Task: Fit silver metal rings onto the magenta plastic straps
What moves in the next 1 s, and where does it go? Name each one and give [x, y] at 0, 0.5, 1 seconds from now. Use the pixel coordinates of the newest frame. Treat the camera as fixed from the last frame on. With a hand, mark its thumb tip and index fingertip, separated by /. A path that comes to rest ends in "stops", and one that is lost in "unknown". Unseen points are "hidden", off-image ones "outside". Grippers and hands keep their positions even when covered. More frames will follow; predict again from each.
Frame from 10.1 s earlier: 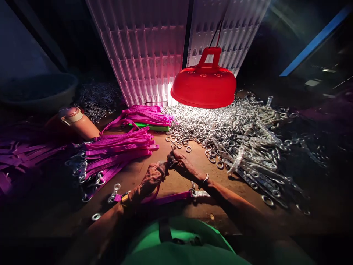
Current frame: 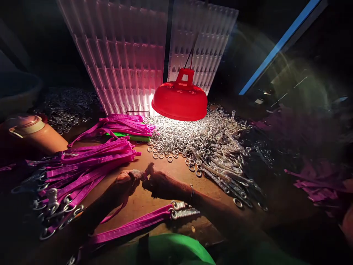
magenta strap with metal clasp: [115, 213] [89, 243] [90, 244]
left hand: [144, 174]/[140, 184] [155, 231]/[147, 255] [157, 235]/[151, 251]
right hand: [146, 187]/[144, 176] [155, 250]/[153, 231] [153, 248]/[157, 243]

